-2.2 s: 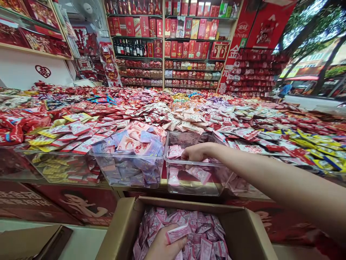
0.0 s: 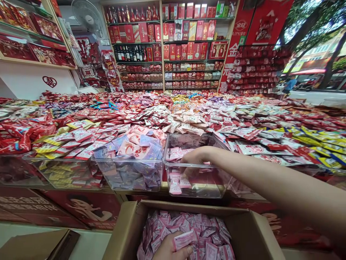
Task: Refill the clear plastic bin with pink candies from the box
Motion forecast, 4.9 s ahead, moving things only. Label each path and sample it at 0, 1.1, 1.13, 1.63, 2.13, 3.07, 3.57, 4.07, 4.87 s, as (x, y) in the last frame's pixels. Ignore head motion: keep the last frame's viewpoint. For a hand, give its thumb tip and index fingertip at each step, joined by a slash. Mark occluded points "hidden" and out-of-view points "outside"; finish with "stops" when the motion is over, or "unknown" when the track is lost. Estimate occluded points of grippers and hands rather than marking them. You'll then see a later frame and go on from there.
pink wrapped candy: (184, 240) (188, 226) (187, 227) (184, 226) (216, 165) (210, 185) (197, 185) (197, 183) (196, 181)
pink wrapped candy: hidden outside outside outside (184, 259) (177, 242) (176, 240) (177, 239) (177, 249)
left hand: (192, 249)/(193, 242) (186, 241)/(189, 221) (185, 240)/(188, 220) (181, 239)/(185, 224) (181, 236)/(177, 219) (183, 234)/(182, 224) (183, 234)/(184, 227) (183, 235)/(185, 227) (174, 222)/(173, 217)
right hand: (187, 182)/(187, 178) (200, 236)/(198, 238) (200, 237)/(198, 239) (187, 247)/(189, 221) (226, 180)/(223, 167) (195, 185)/(199, 182) (194, 186)/(199, 180) unknown

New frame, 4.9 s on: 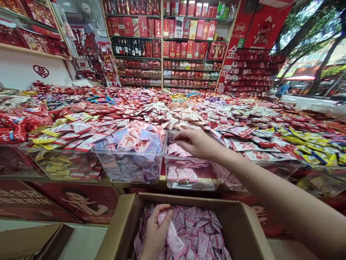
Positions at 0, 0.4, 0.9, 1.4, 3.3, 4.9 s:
pink wrapped candy: (172, 235) (175, 223) (180, 211) (179, 218) hidden (202, 174)
pink wrapped candy: hidden hidden hidden hidden (173, 227) (181, 220)
left hand: (170, 211)/(169, 207) (167, 207)/(166, 200) (177, 214)/(177, 206) (179, 222)/(176, 209) (181, 224)/(180, 216) (182, 219)/(179, 204)
right hand: (179, 151)/(173, 150) (181, 231)/(178, 221) (186, 220)/(183, 215) (187, 224)/(184, 213) unknown

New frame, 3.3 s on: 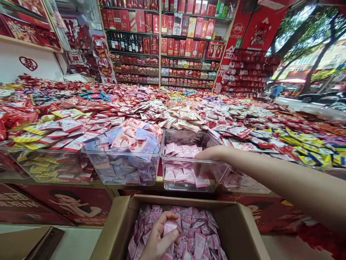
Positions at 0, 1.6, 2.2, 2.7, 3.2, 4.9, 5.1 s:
pink wrapped candy: (170, 231) (179, 224) (219, 154) (207, 173) hidden (207, 175) (207, 175)
handful of pink candies: hidden hidden hidden hidden hidden (178, 258) (176, 234)
left hand: (178, 229)/(177, 220) (180, 224)/(177, 207) (172, 222)/(175, 210) (175, 226)/(177, 216) (185, 237)/(185, 228) unknown

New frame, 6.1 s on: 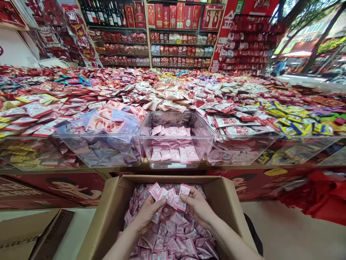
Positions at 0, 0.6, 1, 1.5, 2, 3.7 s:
handful of pink candies: (165, 196) (159, 193) (159, 195) (164, 199) (167, 203) (157, 196)
pink wrapped candy: (184, 194) (185, 117) (168, 127) (156, 134) (154, 133) hidden
right hand: (183, 196)/(181, 190) (177, 131)/(176, 122) unknown

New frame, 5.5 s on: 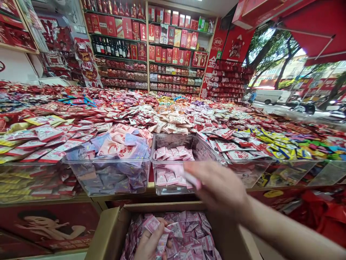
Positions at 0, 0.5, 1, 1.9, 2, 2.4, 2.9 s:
handful of pink candies: (157, 230) hidden hidden (168, 232) (167, 238) (167, 235) (166, 239)
pink wrapped candy: (192, 180) (174, 155) (174, 153) hidden hidden hidden hidden
right hand: (191, 185)/(180, 173) (171, 160)/(173, 156) (171, 145)/(170, 147) (190, 223)/(195, 229) (187, 230)/(188, 231) (191, 220)/(190, 230) (190, 233)/(182, 212)

